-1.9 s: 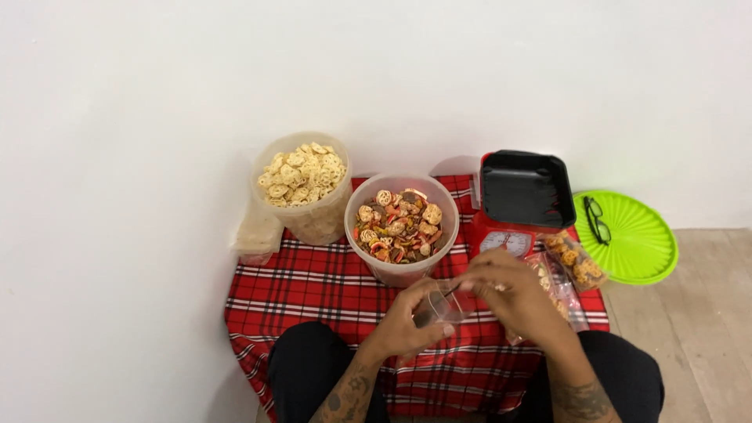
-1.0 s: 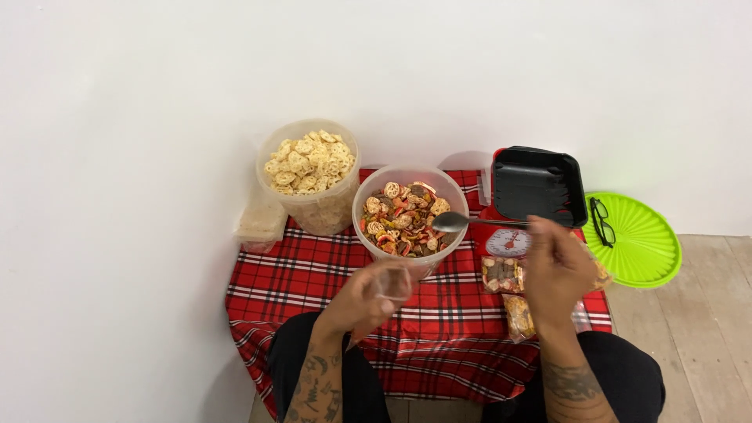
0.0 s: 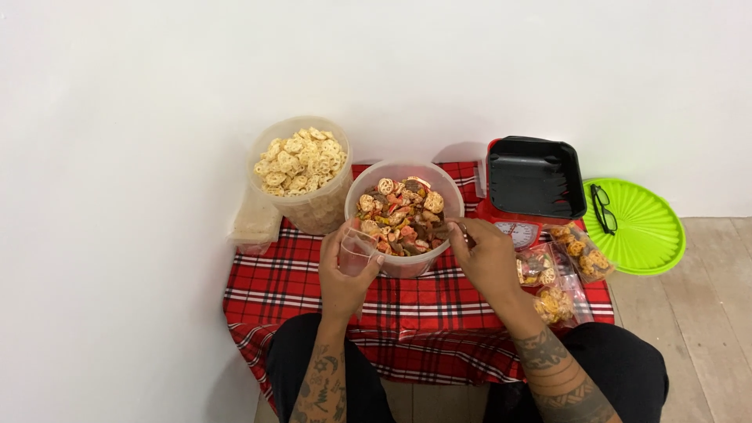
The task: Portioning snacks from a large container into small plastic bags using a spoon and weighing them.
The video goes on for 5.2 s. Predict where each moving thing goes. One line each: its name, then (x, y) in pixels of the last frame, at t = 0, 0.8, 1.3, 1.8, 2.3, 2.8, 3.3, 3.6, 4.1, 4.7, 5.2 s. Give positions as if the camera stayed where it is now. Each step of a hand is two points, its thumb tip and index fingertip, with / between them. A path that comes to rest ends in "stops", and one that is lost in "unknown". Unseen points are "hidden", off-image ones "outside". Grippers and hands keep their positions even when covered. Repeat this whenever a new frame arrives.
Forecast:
metal spoon: (436, 231) (432, 231) (463, 220) (470, 227) (429, 281) (447, 288) (445, 277) (445, 275) (447, 281) (450, 272) (492, 222)
small clear plastic bag: (355, 258) (362, 255) (374, 260) (392, 263) (418, 294) (426, 295) (439, 290) (435, 290) (441, 295) (440, 292) (423, 289)
left hand: (386, 260)/(354, 219) (392, 257)/(358, 214) (404, 269)/(375, 230) (412, 268)/(384, 227) (442, 307)/(426, 260) (448, 317)/(436, 267) (459, 307)/(433, 259) (455, 305)/(431, 260) (461, 314)/(446, 271) (459, 310)/(439, 261) (440, 311)/(425, 257)
right hand: (449, 225)/(450, 228) (458, 227)/(452, 219) (496, 215)/(486, 206) (512, 217)/(500, 210) (450, 275)/(442, 264) (456, 298)/(449, 293) (457, 278)/(452, 271) (458, 279)/(451, 270) (458, 287)/(453, 284) (469, 266)/(465, 257) (554, 208)/(551, 205)

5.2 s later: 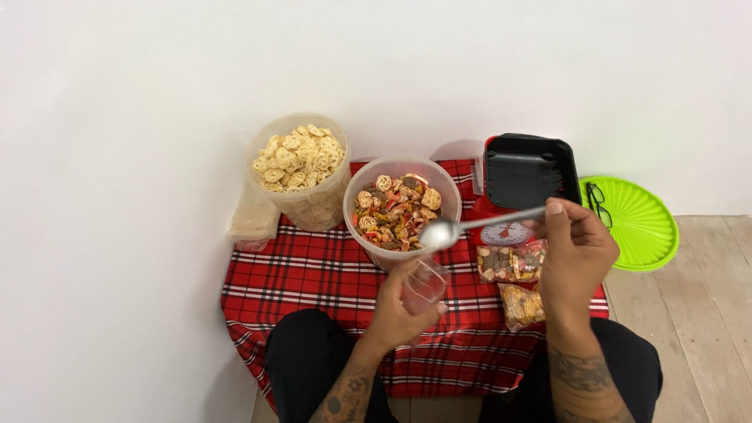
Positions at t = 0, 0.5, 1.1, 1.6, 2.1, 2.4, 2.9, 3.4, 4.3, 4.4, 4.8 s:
metal spoon: (491, 221) (416, 229) (429, 231) (430, 232) (432, 231) (433, 230) (427, 230) (441, 222) (463, 217) (461, 218) (456, 236)
small clear plastic bag: (422, 288) (335, 263) (343, 263) (348, 260) (352, 259) (353, 259) (337, 259) (354, 259) (370, 259) (371, 259) (380, 263)
left hand: (439, 309)/(424, 256) (349, 259)/(328, 230) (366, 261)/(339, 231) (372, 260)/(342, 228) (374, 262)/(344, 229) (382, 262)/(346, 228) (341, 254)/(331, 229) (380, 258)/(345, 228) (400, 267)/(362, 231) (401, 269)/(366, 233) (409, 276)/(375, 236)
right hand: (553, 206)/(550, 203) (421, 224)/(416, 216) (431, 229)/(434, 230) (446, 223)/(440, 222) (454, 220)/(442, 216) (454, 220)/(445, 213) (447, 222)/(441, 213) (463, 223)/(463, 212) (492, 214)/(491, 204) (492, 214)/(491, 205) (489, 222)/(487, 215)

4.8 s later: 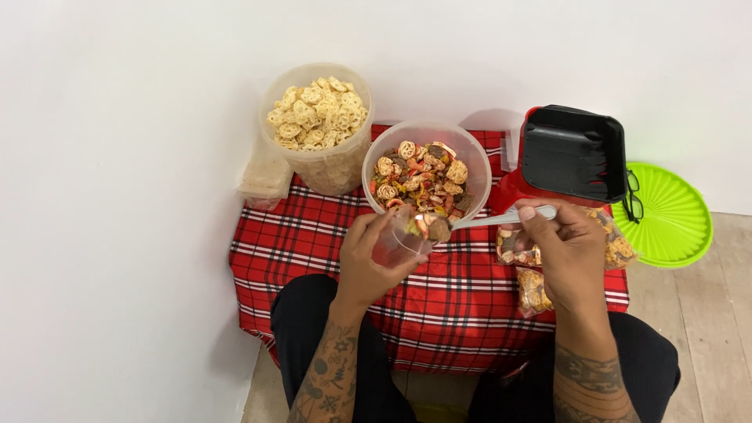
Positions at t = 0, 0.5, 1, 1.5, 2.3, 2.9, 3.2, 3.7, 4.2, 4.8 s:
metal spoon: (486, 221) (451, 261) (464, 269) (470, 259) (473, 256) (473, 274) (474, 269) (480, 260) (476, 264) (512, 236)
small clear plastic bag: (399, 242) (428, 274) (436, 270) (453, 271) (459, 269) (457, 273) (455, 274) (461, 274) (454, 275) (440, 271)
left hand: (429, 258)/(396, 212) (446, 295)/(439, 242) (455, 286)/(438, 237) (474, 285)/(455, 247) (474, 287)/(461, 247) (471, 290)/(457, 246) (470, 292)/(454, 244) (475, 297)/(457, 245) (479, 299)/(451, 240) (464, 285)/(447, 239)
right hand: (528, 210)/(525, 201) (460, 270)/(457, 251) (470, 282)/(459, 270) (483, 260)/(480, 254) (483, 256)/(482, 250) (491, 277)/(478, 271) (493, 273)/(482, 265) (493, 264)/(487, 258) (492, 269)/(483, 263) (587, 222)/(581, 214)

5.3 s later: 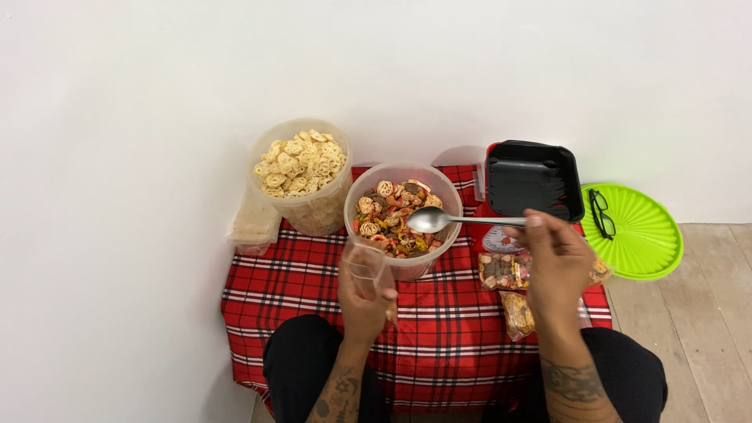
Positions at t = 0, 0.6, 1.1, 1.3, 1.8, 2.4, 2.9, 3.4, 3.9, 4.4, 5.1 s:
metal spoon: (476, 220) (425, 231) (432, 239) (425, 239) (443, 228) (476, 218) (456, 247) (450, 283) (436, 282) (439, 284) (465, 278)
small clear plastic bag: (369, 274) (352, 266) (350, 265) (350, 265) (335, 252) (380, 260) (408, 270) (430, 292) (415, 293) (419, 315) (440, 287)
left hand: (399, 291)/(366, 243) (373, 271)/(353, 242) (368, 273)/(350, 241) (371, 274)/(353, 242) (370, 257)/(330, 229) (403, 275)/(370, 239) (426, 289)/(400, 248) (443, 312)/(443, 266) (424, 307)/(426, 273) (420, 315)/(442, 279) (438, 329)/(438, 278)
right hand: (536, 221)/(533, 215) (429, 229)/(429, 226) (437, 232)/(438, 233) (429, 237)/(433, 241) (468, 220)/(461, 220) (511, 209)/(499, 203) (480, 235)/(474, 242) (466, 282)/(458, 271) (447, 284)/(439, 284) (449, 269)/(442, 272) (484, 273)/(479, 272)

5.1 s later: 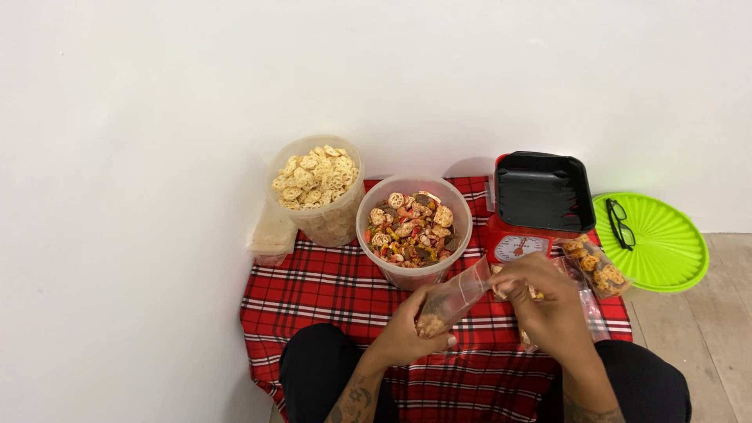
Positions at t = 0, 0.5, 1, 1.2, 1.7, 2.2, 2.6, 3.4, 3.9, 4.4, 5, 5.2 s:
metal spoon: (477, 290) (471, 292) (463, 300) (468, 297) (471, 293) (461, 301) (451, 305) (457, 298) (457, 295) (451, 302) (495, 248) (457, 258)
small clear plastic bag: (452, 300) (452, 294) (445, 305) (446, 306) (441, 302) (438, 306) (435, 309) (434, 305) (433, 304) (433, 305) (376, 330) (345, 384)
left hand: (452, 342)/(451, 290) (455, 334)/(442, 279) (465, 345)/(443, 279) (462, 342)/(439, 280) (457, 329)/(432, 278) (452, 335)/(434, 274) (454, 329)/(436, 276) (454, 323)/(429, 272) (451, 322)/(430, 274) (452, 323)/(430, 273) (377, 377)/(406, 306) outside/(385, 377)
right hand: (495, 286)/(491, 284) (498, 286)/(495, 276) (484, 306)/(467, 296) (480, 302)/(470, 290) (484, 296)/(479, 291) (493, 310)/(468, 300) (465, 313)/(453, 304) (475, 308)/(461, 298) (473, 304)/(461, 293) (472, 310)/(455, 302) (556, 268)/(555, 258) (476, 270)/(466, 264)

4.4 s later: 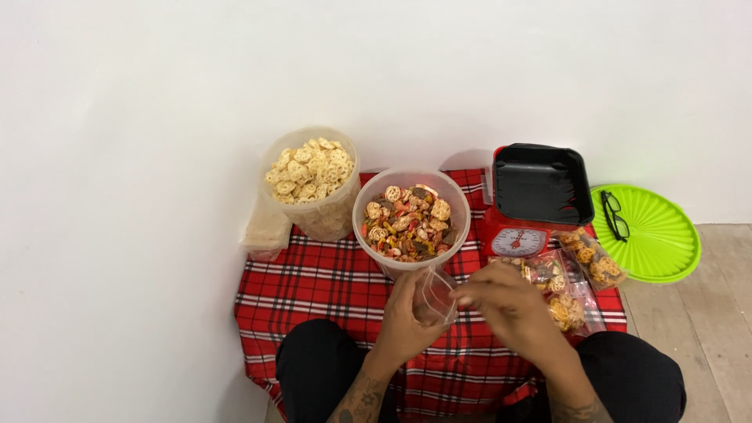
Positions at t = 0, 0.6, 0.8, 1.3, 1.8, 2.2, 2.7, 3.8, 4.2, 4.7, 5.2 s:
metal spoon: (450, 296) (494, 242) (456, 252) (439, 252) (433, 251) stops
small clear plastic bag: (432, 300) (376, 325) (346, 379) (357, 297) (412, 306) (534, 177) (559, 155) (537, 171) stops
left hand: (452, 317)/(430, 268) (378, 372)/(407, 301) outside/(386, 372) (368, 317)/(368, 252) (435, 334)/(440, 261) (546, 218)/(491, 152) (582, 187)/(523, 139) (486, 303)/(491, 229) (488, 310)/(483, 233) (497, 304)/(482, 235) (465, 361)/(476, 244)
right hand: (472, 304)/(455, 296) (557, 261)/(555, 251) (476, 263)/(466, 258) (452, 262)/(443, 249) (436, 377)/(435, 306) (549, 225)/(556, 197) (567, 185)/(587, 153) (494, 300)/(505, 251) (498, 276)/(493, 222) (483, 312)/(487, 236) (523, 334)/(488, 269)

